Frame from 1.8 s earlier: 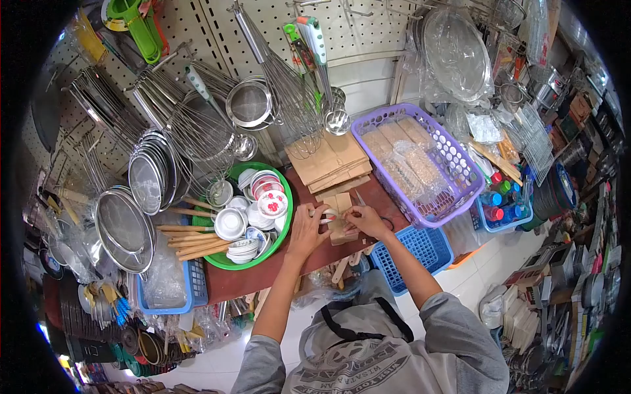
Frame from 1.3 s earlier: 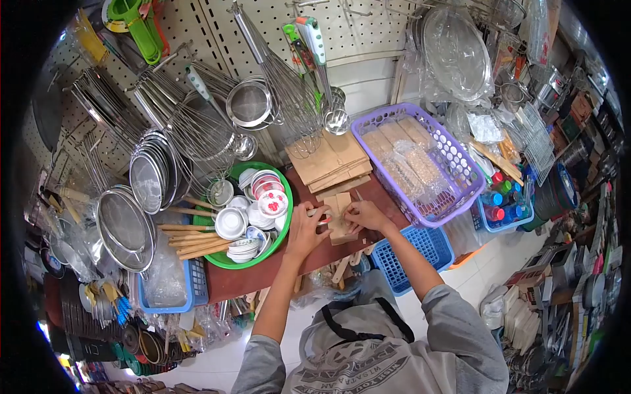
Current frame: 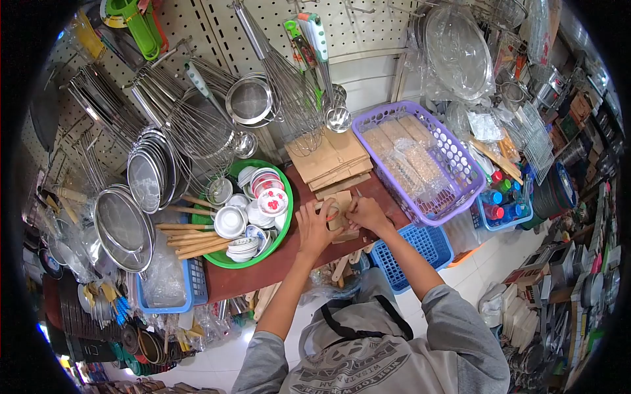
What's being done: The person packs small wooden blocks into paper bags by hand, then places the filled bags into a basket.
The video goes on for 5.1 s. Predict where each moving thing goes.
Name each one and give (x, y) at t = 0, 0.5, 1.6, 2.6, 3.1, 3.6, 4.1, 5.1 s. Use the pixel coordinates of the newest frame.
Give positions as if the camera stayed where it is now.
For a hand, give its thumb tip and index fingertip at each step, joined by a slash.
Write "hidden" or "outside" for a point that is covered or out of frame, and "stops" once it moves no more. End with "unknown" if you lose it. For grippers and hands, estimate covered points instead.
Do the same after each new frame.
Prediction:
black-handled scissors: (366, 211) (366, 211) (369, 218) (351, 198) (350, 199) (357, 216) (352, 241) (341, 246)
left hand: (341, 229)/(330, 201) (343, 229)/(332, 200) (344, 229)/(330, 199) (338, 228)/(331, 203) (329, 227)/(325, 202) stops
right hand: (348, 214)/(352, 213) (360, 210)/(367, 204) (370, 232)/(369, 223) (346, 214)/(358, 203) (343, 214)/(356, 205) (352, 222)/(356, 227) (347, 245)/(355, 259) (332, 245)/(340, 257)

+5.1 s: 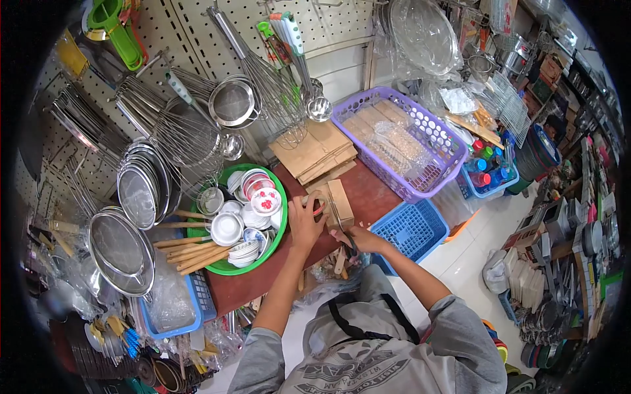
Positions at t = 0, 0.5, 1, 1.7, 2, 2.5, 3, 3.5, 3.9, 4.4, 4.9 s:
small brown cardboard box: (337, 205) (337, 205) (337, 205) (337, 205) (337, 205) (337, 202) (337, 204) (343, 209) (348, 213) (312, 266) (252, 329)
roll of clear tape: (317, 207) (316, 207) (315, 212) (310, 218) (313, 222) stops
black-handled scissors: (341, 231) (337, 230) (340, 229) (362, 196) stops
left hand: (326, 216)/(317, 194) (325, 216)/(318, 194) (325, 218)/(315, 196) (330, 215)/(317, 204) (337, 217)/(323, 211) (339, 216)/(320, 205) (344, 213)/(323, 204) (355, 221)/(327, 209) (361, 232)/(328, 215) (337, 275)/(288, 277) (278, 334)/(236, 341)
right hand: (332, 232)/(341, 244) (327, 230)/(336, 239) (333, 232)/(342, 242) (361, 214)/(370, 197) (360, 211)/(365, 198) (341, 201)/(349, 190) (340, 206)/(344, 186) (345, 215)/(341, 185) (356, 222)/(344, 184) (327, 278)/(296, 236) (267, 341)/(225, 309)

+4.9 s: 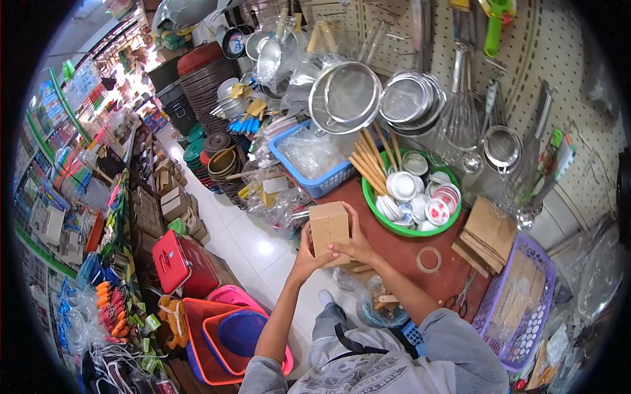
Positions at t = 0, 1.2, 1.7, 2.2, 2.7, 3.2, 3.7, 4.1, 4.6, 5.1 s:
small brown cardboard box: (330, 232) (281, 155) (282, 154) (282, 152) (284, 160) (282, 161) (283, 176) (290, 188) (327, 217) (388, 227)
sheet of bubble wrap: (315, 153) (315, 153) (307, 139) (311, 143) (310, 142) (304, 140) (308, 152) (316, 166) (359, 203) (426, 248)
left hand: (338, 255)/(314, 220) (277, 159)/(276, 150) (277, 159)/(277, 149) (279, 157)/(276, 146) (280, 164)/(279, 154) (276, 166)/(281, 160) (273, 183)/(281, 177) (281, 200)/(292, 188) (320, 233)/(329, 220) (386, 252)/(388, 231)
right hand: (329, 248)/(344, 204) (317, 160)/(321, 150) (305, 149)/(312, 146) (316, 144)/(325, 141) (317, 142)/(327, 145) (308, 162)/(313, 156) (310, 180)/(313, 172) (328, 199)/(325, 188) (367, 247)/(376, 239) (444, 270)/(444, 272)

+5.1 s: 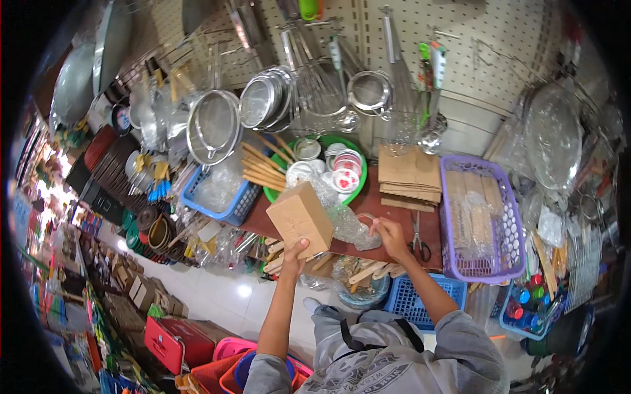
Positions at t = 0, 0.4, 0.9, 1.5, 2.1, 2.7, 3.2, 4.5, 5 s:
small brown cardboard box: (300, 219) (350, 209) (383, 213) (386, 231) (393, 241) (398, 244) (398, 243) (393, 243) (392, 249)
sheet of bubble wrap: (344, 219) (385, 239) (387, 231) (381, 200) (381, 199) (387, 198) stops
left hand: (304, 242)/(301, 222) (353, 232)/(347, 208) (384, 237)/(369, 198) (378, 254)/(372, 217) (382, 261)/(384, 224) (382, 261)/(394, 227) (384, 261)/(396, 224) (377, 262)/(395, 237) (374, 267)/(393, 237)
right hand: (371, 229)/(374, 231) (401, 233)/(399, 223) (397, 228)/(392, 227) (399, 237)/(407, 219) (406, 240)/(415, 229) (414, 245)/(420, 225) (403, 262)/(400, 233) (402, 262)/(401, 232) (399, 272)/(403, 232)

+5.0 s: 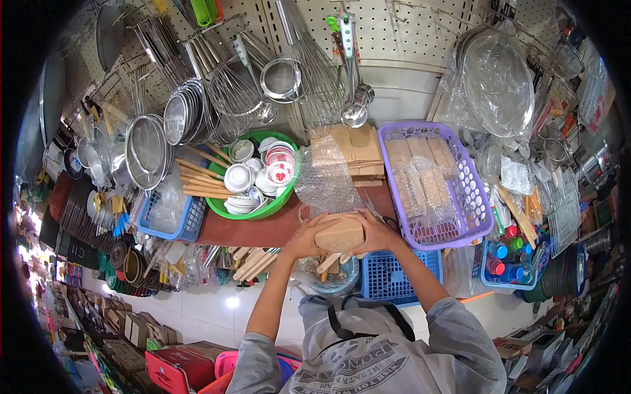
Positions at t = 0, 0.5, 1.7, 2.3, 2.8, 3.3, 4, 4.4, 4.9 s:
sheet of bubble wrap: (326, 184) (328, 189) (335, 198) (337, 205) (338, 206) (339, 212) (339, 216) (338, 229) (332, 230)
left hand: (326, 255)/(337, 220) (326, 254)/(335, 219) (322, 235)/(322, 220) (328, 248)/(327, 224) (331, 244)/(326, 211) (330, 246)/(326, 212) (329, 249)/(326, 215) stops
right hand: (354, 254)/(348, 213) (353, 249)/(349, 218) (354, 243)/(347, 213) (354, 235)/(345, 215) (353, 222)/(349, 210) (350, 196)/(360, 190) (349, 205)/(350, 200) (350, 222)/(340, 220) (349, 244)/(339, 232)

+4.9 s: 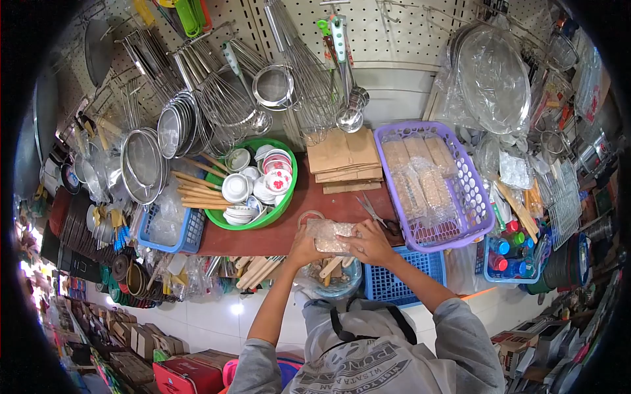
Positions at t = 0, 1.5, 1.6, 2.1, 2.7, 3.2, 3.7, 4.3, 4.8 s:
small brown cardboard box: (332, 237) (337, 237) (338, 235) (334, 232) (359, 240) (420, 221) (465, 179) (466, 175) (461, 180)
sheet of bubble wrap: (332, 236) (337, 236) (338, 234) (335, 232) (362, 243) (421, 224) (465, 181) (467, 177) (461, 182)
left hand: (332, 256)/(327, 225) (331, 251)/(333, 231) (332, 250)/(335, 230) (327, 241)/(329, 215) (334, 253)/(362, 211) (410, 217)/(435, 187) (470, 170)/(471, 155) (470, 168)/(462, 151) (457, 177)/(454, 157)
right hand: (350, 250)/(340, 238) (352, 252)/(341, 235) (352, 252)/(341, 234) (348, 243)/(343, 219) (375, 247)/(381, 230) (436, 228)/(435, 221) (474, 189)/(477, 189) (480, 180)/(469, 184) (482, 178)/(459, 185)

